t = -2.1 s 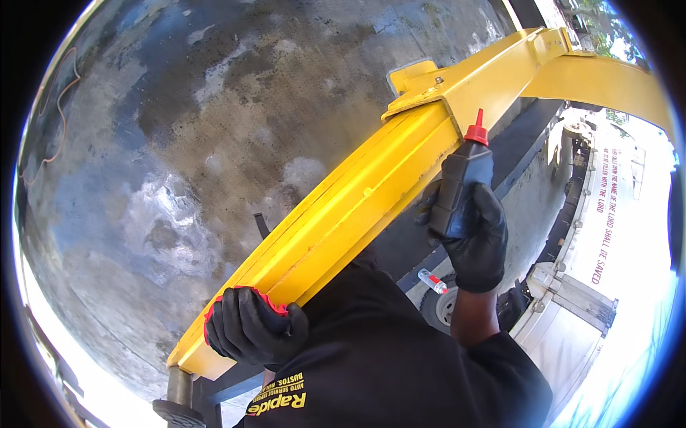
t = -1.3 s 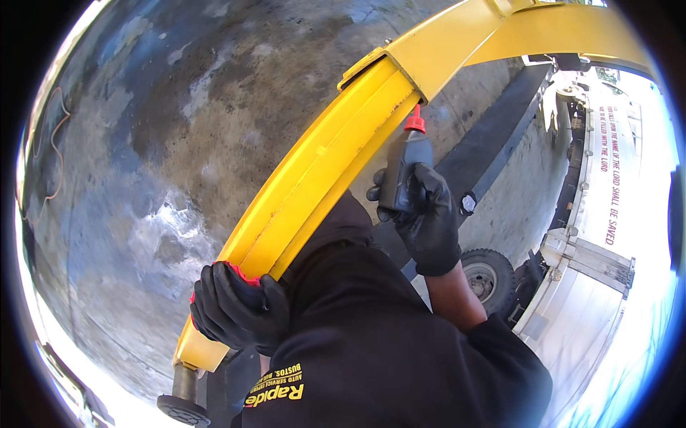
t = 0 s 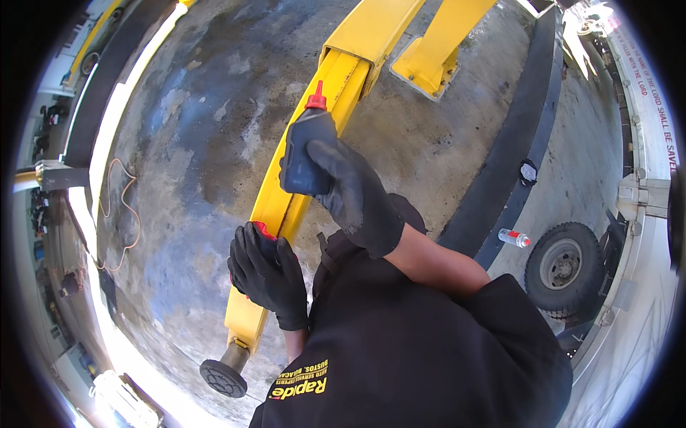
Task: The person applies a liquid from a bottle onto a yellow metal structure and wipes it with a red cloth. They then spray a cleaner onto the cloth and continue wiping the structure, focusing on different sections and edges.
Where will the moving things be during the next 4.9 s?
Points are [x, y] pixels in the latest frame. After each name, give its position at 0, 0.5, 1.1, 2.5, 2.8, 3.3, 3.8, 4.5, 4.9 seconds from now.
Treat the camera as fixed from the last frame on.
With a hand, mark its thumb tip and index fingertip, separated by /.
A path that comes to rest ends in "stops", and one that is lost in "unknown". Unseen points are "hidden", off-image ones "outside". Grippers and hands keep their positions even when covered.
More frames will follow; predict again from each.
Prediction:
black squeeze bottle with red nozzle: [309, 148] [367, 290] [284, 405] [203, 327] [204, 298] [207, 177] [263, 45] [176, 267] [200, 303]
red and black cloth: [260, 238] [256, 234] [271, 404] [204, 339] [202, 315] [206, 203] [265, 69] [191, 280] [199, 312]
yellow telescoping lift arm with round rubber pad: [284, 187] [284, 187] [284, 187] [318, 215] [336, 181] [376, 103] [408, 31] [363, 84] [330, 178]
left hand: [276, 239]/[248, 226] [272, 228]/[242, 218] [284, 419]/[267, 388] [216, 355]/[214, 344] [213, 324]/[214, 306] [210, 206]/[219, 177] [268, 61]/[271, 47] [178, 269]/[175, 263] [207, 318]/[204, 301]
right hand: [317, 141]/[298, 140] [364, 305]/[366, 287] [290, 412]/[283, 399] [278, 344]/[272, 317] [288, 312]/[282, 286] [334, 238]/[329, 210] [348, 105]/[372, 91] [286, 240]/[299, 221] [289, 326]/[276, 311]

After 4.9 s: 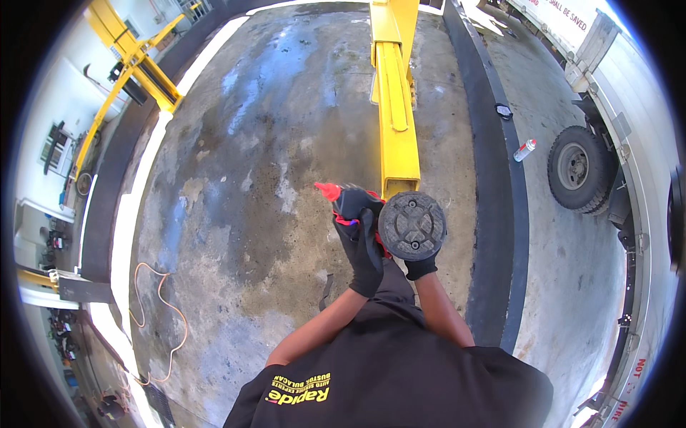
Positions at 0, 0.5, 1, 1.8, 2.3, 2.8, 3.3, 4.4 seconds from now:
black squeeze bottle with red nozzle: [354, 202] [395, 199] [370, 54] [281, 305] [289, 269] [409, 162] [374, 43] [256, 291]
red and black cloth: [352, 223] [384, 220] [367, 66] [300, 309] [304, 276] [399, 177] [372, 52] [278, 300]
yellow telescoping lift arm with round rubber pad: [398, 123] [400, 125] [392, 54] [384, 64] [402, 121] [395, 106] [406, 45] [401, 115]
left hand: [366, 215]/[356, 202] [403, 219]/[397, 214] [379, 62]/[375, 64] [281, 304]/[280, 304] [293, 275]/[290, 271] [418, 174]/[406, 158] [380, 51]/[370, 52] [261, 296]/[260, 293]
right hand: [434, 222]/[419, 204] [440, 233]/[435, 224] [424, 90]/[417, 84] [412, 87]/[406, 80] [424, 213]/[429, 206] [401, 171]/[399, 167] [399, 52]/[394, 52] [435, 192]/[424, 181]

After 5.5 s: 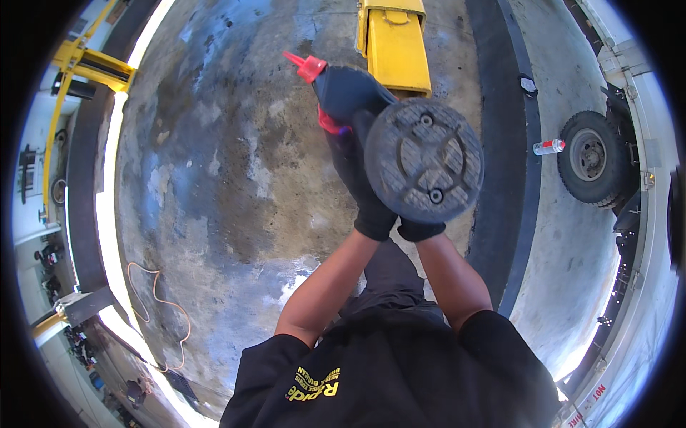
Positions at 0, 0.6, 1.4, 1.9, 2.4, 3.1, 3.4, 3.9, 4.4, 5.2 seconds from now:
black squeeze bottle with red nozzle: [347, 91] [337, 6] [322, 321] [329, 326] [406, 368] [496, 204] [472, 129] [430, 50] [410, 53] [407, 55]
red and black cloth: [332, 123] [323, 27] [310, 340] [321, 346] [348, 391] [389, 278] [406, 275] [408, 203] [402, 143] [400, 144]
yellow telescoping lift arm with round rubber pad: [397, 51] outside [362, 180] [363, 194] [403, 129] stops
left hand: [350, 136]/[348, 114] [342, 35]/[352, 23] [337, 343]/[338, 317] [346, 350]/[342, 324] [368, 391]/[340, 344] [407, 299]/[376, 255] [425, 304]/[381, 257] [428, 237]/[379, 184] [430, 169]/[373, 123] [427, 174]/[370, 120]
right hand: [400, 134]/[425, 114] [376, 49]/[392, 37] [376, 365]/[381, 351] [391, 376]/[391, 367] [445, 395]/[468, 362] [501, 212]/[498, 198] [481, 129]/[467, 129] [446, 42]/[423, 46] [435, 41]/[402, 56] [429, 46]/[396, 53]

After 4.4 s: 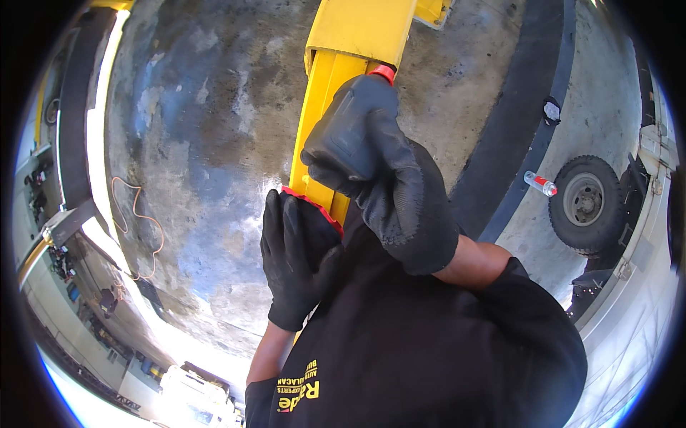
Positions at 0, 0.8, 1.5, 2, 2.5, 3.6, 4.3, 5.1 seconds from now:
black squeeze bottle with red nozzle: [349, 126] [337, 138] [305, 150] [354, 106] [350, 83] [347, 63] [357, 47] [433, 242]
red and black cloth: [314, 219] [313, 219] [306, 247] [306, 270] [303, 268] [303, 267] [301, 260] [299, 274]
left hand: [337, 245]/[288, 199] [334, 245]/[284, 198] [337, 255]/[276, 236] [325, 272]/[279, 258] [321, 271]/[280, 259] [320, 270]/[278, 258] [316, 268]/[272, 253] [319, 284]/[274, 268]
right hand: [389, 118]/[345, 119] [370, 134]/[332, 124] [315, 178]/[303, 152] [362, 102]/[352, 99] [365, 62]/[339, 73] [362, 47]/[308, 67] [371, 28]/[323, 59] [490, 291]/[389, 200]

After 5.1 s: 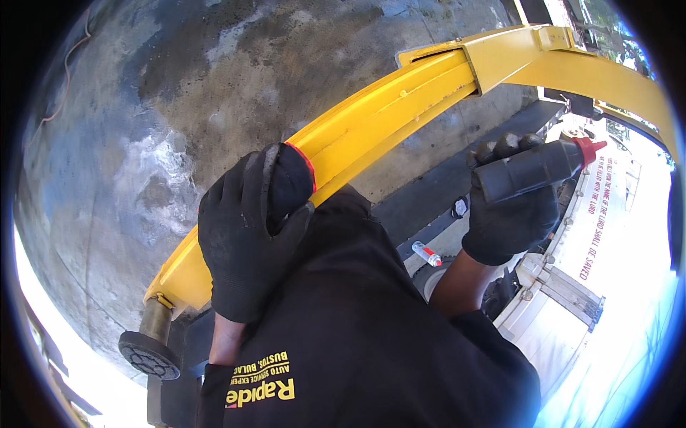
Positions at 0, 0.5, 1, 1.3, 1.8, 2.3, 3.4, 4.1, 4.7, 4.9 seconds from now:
black squeeze bottle with red nozzle: [532, 169] [379, 300] [182, 406] [76, 361] [69, 266] [160, 238] [164, 242] [144, 267] [134, 303] [171, 253]
red and black cloth: [289, 180] [211, 283] [150, 384] [91, 351] [85, 283] [157, 233] [165, 238] [131, 256] [113, 285] [142, 231]
yellow telescoping lift arm with round rubber pad: [343, 139] [343, 139] [343, 139] [343, 139] [304, 146] [322, 263] [281, 287] [306, 181] [323, 154] [375, 129]
left hand: [296, 207]/[268, 151] [210, 299]/[199, 251] [184, 375]/[145, 343] [89, 366]/[75, 348] [85, 284]/[75, 261] [161, 244]/[155, 230] [164, 246]/[164, 234] [147, 286]/[140, 252] [156, 316]/[142, 294] [185, 270]/[174, 248]
right hand: [553, 199]/[525, 139] [361, 316]/[374, 287] outside [192, 397]/[196, 396] [142, 351]/[143, 364] [123, 330]/[142, 347] [141, 332]/[146, 352] [152, 369]/[162, 358] [171, 356]/[172, 342] [194, 335]/[196, 324]

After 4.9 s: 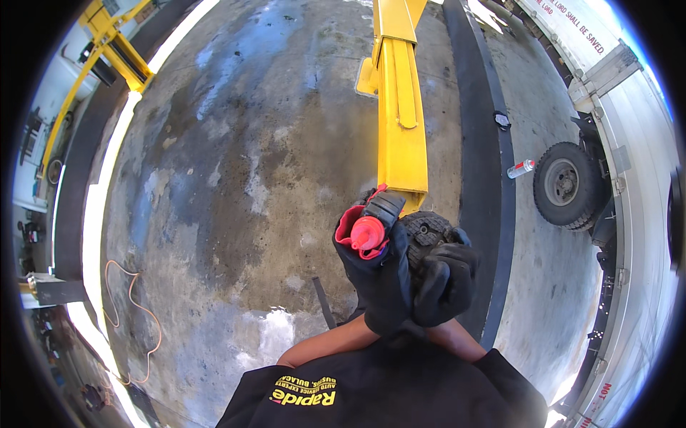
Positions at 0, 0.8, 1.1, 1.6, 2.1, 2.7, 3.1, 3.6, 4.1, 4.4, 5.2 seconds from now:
black squeeze bottle with red nozzle: [377, 219] [357, 13] [416, 121] [508, 100] [528, 72] [507, 46] [494, 20] outside outside outside outside
red and black cloth: [348, 227] [351, 18] [402, 126] [477, 93] [458, 42] outside outside outside outside outside outside
yellow telescoping lift arm with round rubber pad: [401, 118] [369, 31] [357, 25] stops
left hand: [393, 225]/[377, 209] [372, 25]/[354, 20] [424, 131]/[419, 112] [466, 79]/[469, 82] [433, 21]/[440, 23] outside outside outside outside outside outside
right hand: [432, 264]/[427, 260] [398, 35]/[404, 35] [450, 117]/[455, 86] [515, 100]/[505, 94] [534, 73]/[527, 72] [511, 46]/[506, 45] [496, 18]/[491, 19] outside outside outside outside

